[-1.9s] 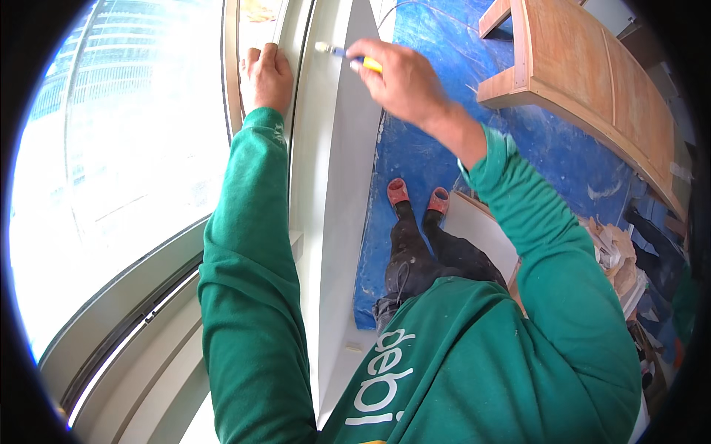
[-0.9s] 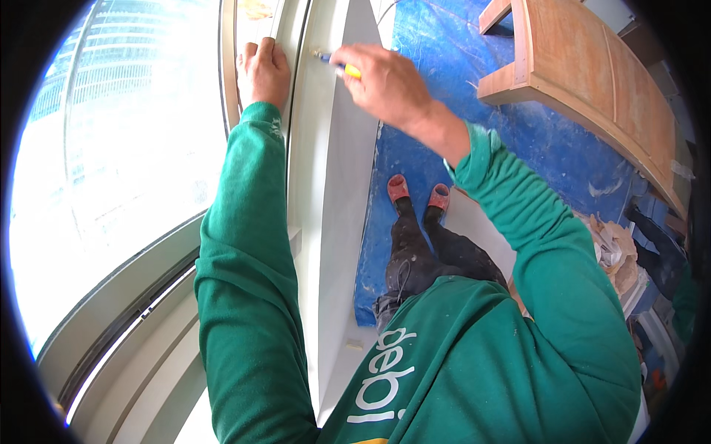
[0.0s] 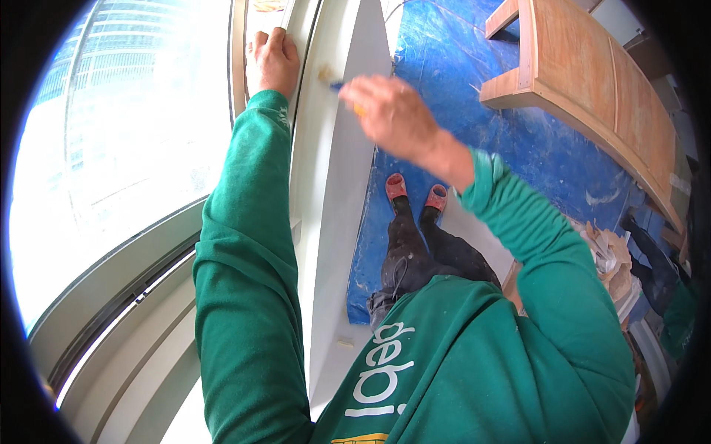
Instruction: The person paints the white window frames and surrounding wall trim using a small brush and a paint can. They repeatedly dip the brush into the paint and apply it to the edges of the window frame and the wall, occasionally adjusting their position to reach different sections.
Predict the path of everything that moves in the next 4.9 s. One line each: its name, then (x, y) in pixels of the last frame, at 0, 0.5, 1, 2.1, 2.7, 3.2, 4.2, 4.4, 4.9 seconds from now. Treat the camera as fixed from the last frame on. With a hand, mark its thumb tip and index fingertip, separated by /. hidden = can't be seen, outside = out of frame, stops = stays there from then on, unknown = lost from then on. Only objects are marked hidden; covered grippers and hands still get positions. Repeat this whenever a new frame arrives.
small paintbrush with blue and yellow handle: (342, 91) (333, 104) (333, 116) (338, 158) (349, 178) (370, 165) (364, 170) (362, 171) (367, 133)
right hand: (354, 104)/(348, 96) (351, 120)/(338, 110) (349, 134)/(342, 128) (347, 165)/(348, 157) (359, 181)/(358, 172) (365, 149)/(322, 119) (358, 157)/(321, 125) (354, 157)/(321, 127) (373, 114)/(354, 94)

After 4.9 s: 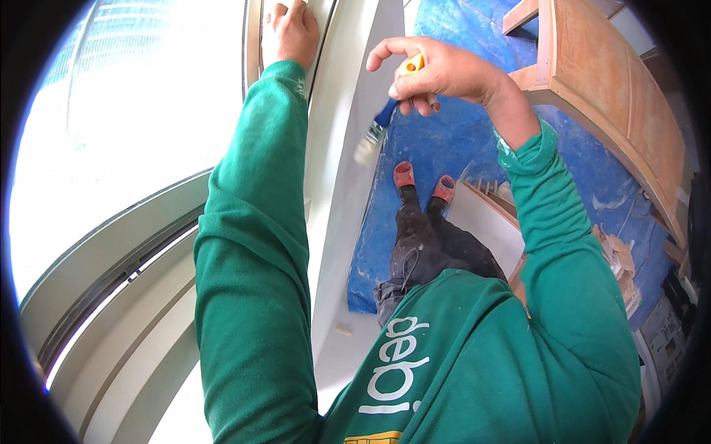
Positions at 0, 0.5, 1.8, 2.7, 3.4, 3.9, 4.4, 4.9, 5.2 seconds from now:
small paintbrush with blue and yellow handle: (387, 113) (368, 72) (427, 178) (564, 351) (554, 329) (534, 354) (530, 362) (538, 351) (528, 299)
left hand: (304, 11)/(302, 11) (303, 11)/(299, 11) (303, 14)/(303, 16) (286, 2)/outside outside (425, 83)/(435, 51) (410, 197)/(419, 174) (309, 225)/(305, 211) (289, 255)/(285, 248)
right hand: (395, 94)/(374, 72) (377, 81)/(374, 70) (442, 189)/(443, 175) (559, 356)/(563, 354) (553, 330)/(557, 328) (523, 363)/(530, 359) (528, 368)/(528, 364) (537, 363)/(541, 351) (540, 314)/(540, 300)

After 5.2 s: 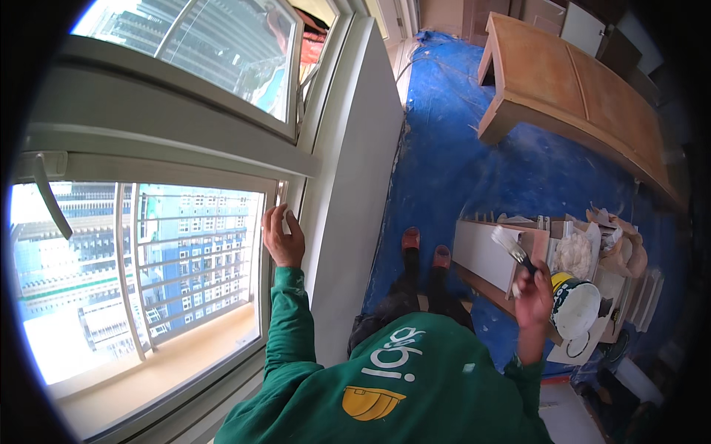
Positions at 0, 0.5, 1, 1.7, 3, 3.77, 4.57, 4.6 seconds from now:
small paintbrush with blue and yellow handle: (522, 260) (380, 153) (353, 129) (337, 168) (348, 113) (350, 82) (343, 105) (346, 96)
right hand: (540, 272)/(536, 259) (389, 155)/(387, 151) (356, 132)/(358, 127) (342, 170)/(340, 164) (353, 120)/(351, 114) (351, 83)/(354, 80) (347, 107)/(347, 103) (348, 101)/(349, 97)

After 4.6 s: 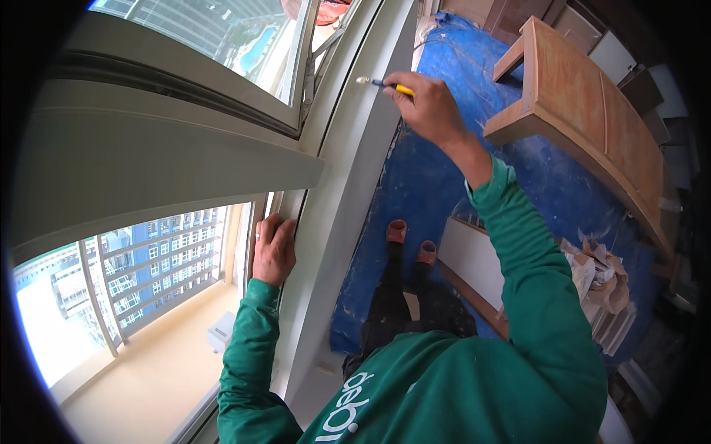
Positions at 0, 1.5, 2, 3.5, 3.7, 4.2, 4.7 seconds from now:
small paintbrush with blue and yellow handle: (386, 84) (354, 162) (379, 116) (335, 220) (359, 170) (369, 157) (358, 158)
left hand: (285, 235)/(293, 220) (282, 234)/(290, 221) (282, 232)/(288, 220) (275, 230)/(278, 221) (277, 230)/(282, 220) (286, 229)/(289, 221) (291, 230)/(294, 222)
right hand: (388, 92)/(389, 86) (359, 173)/(355, 163) (381, 116)/(380, 111) (341, 224)/(340, 219) (361, 178)/(361, 172) (371, 159)/(373, 153) (364, 164)/(361, 156)

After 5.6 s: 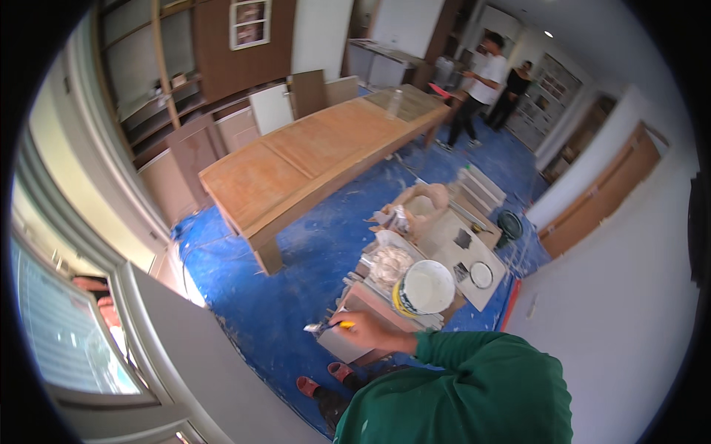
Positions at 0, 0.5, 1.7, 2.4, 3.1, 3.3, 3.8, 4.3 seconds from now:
small paintbrush with blue and yellow handle: (330, 325) (448, 281) (452, 282) (449, 284) (441, 279) (434, 281) (447, 282) (428, 295)
right hand: (335, 330)/(332, 323) (451, 284)/(453, 280) (456, 283)/(456, 280) (451, 286)/(451, 283) (442, 281)/(442, 276) (435, 283)/(435, 279) (455, 278)/(453, 276) (431, 297)/(429, 291)

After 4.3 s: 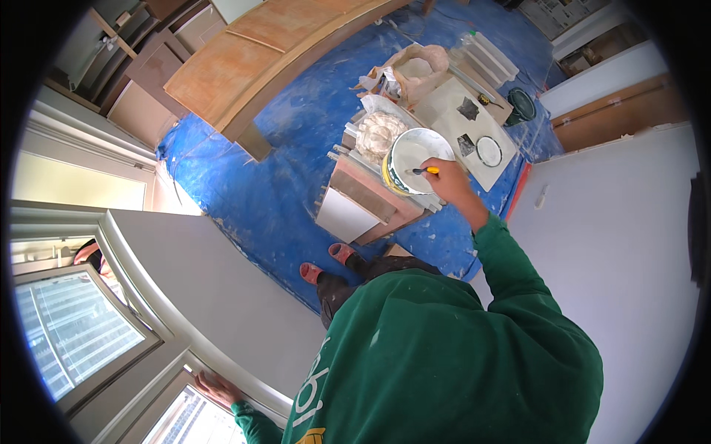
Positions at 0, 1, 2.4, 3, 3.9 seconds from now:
small paintbrush with blue and yellow handle: (422, 171) (477, 183) (220, 322) (212, 352) (205, 344)
right hand: (425, 173)/(423, 166) (486, 189)/(484, 183) (221, 317)/(218, 312) (216, 354)/(211, 349) (212, 344)/(205, 342)

